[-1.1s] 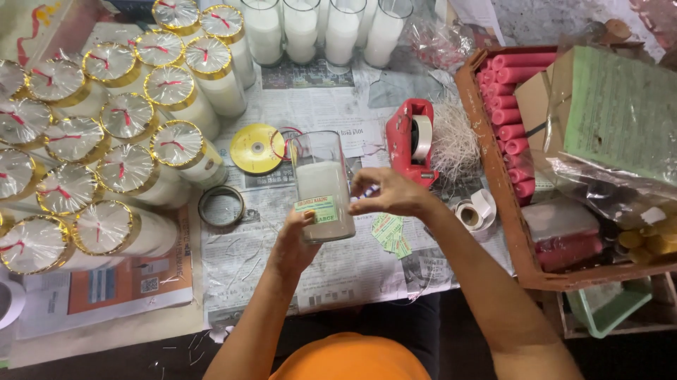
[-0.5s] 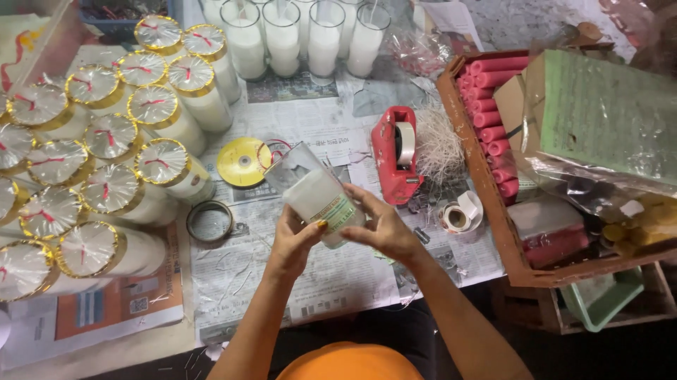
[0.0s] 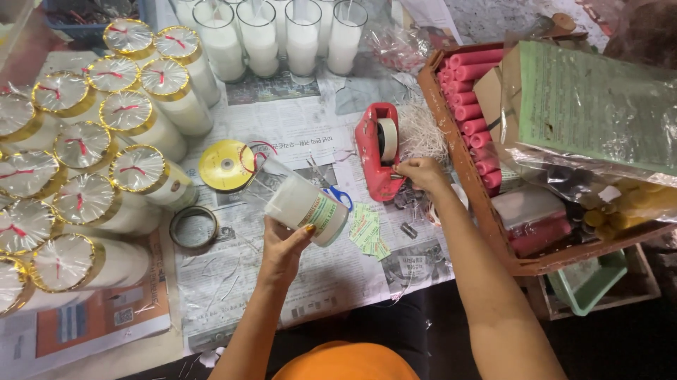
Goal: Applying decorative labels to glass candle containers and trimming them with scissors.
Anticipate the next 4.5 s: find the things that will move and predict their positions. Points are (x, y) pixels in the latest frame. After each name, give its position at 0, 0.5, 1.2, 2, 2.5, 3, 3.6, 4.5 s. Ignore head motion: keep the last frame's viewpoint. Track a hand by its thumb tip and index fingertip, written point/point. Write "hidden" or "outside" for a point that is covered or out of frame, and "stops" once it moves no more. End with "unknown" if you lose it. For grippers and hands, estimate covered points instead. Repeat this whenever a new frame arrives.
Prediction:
glass candle with green label: (298, 204) (299, 194) (286, 193) (277, 202) (297, 187) stops
left hand: (314, 225)/(288, 204) (314, 216)/(286, 195) (318, 218)/(270, 176) (301, 211)/(274, 197) (313, 208)/(284, 169) (288, 227)/(273, 208) (372, 244)/(372, 229) (455, 233)/(452, 232)
right hand: (396, 168)/(399, 167) (391, 195)/(391, 195) (326, 204)/(328, 218) (302, 226)/(321, 230) (348, 250)/(353, 249) (474, 218)/(470, 216) (463, 223)/(463, 223) (470, 193)/(464, 193)

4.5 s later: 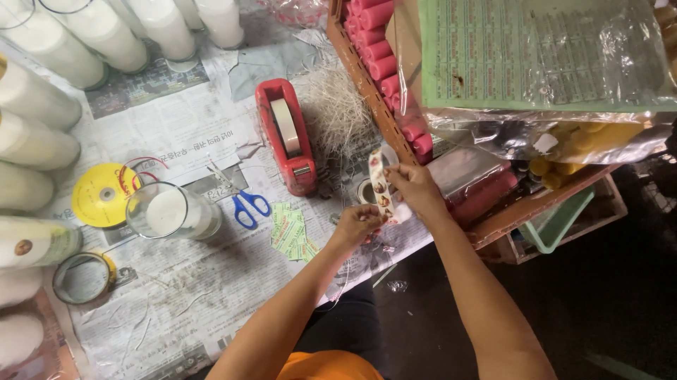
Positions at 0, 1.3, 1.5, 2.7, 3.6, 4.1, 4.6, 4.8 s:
glass candle with green label: (175, 212) (175, 212) (175, 212) (175, 212) (175, 212) (175, 212) (178, 210) (181, 239)
roll of round stickers: (379, 190) (377, 177) (378, 178) (354, 202) stops
small round brown sticker: hidden hidden hidden (253, 250) (232, 254) (249, 227) (266, 233) (229, 235)
left hand: (383, 220)/(382, 218) (383, 203)/(383, 200) (380, 203)/(380, 199) (238, 258)/(240, 245) (233, 264)/(229, 263) (206, 267)/(206, 279) (186, 236)/(167, 190) (145, 221)/(187, 197)
right hand: (386, 176)/(383, 176) (389, 204)/(383, 200) (390, 207)/(386, 204) (262, 249)/(261, 245) (238, 251)/(240, 249) (256, 228)/(257, 230) (275, 239)/(275, 234) (234, 237)/(237, 234)

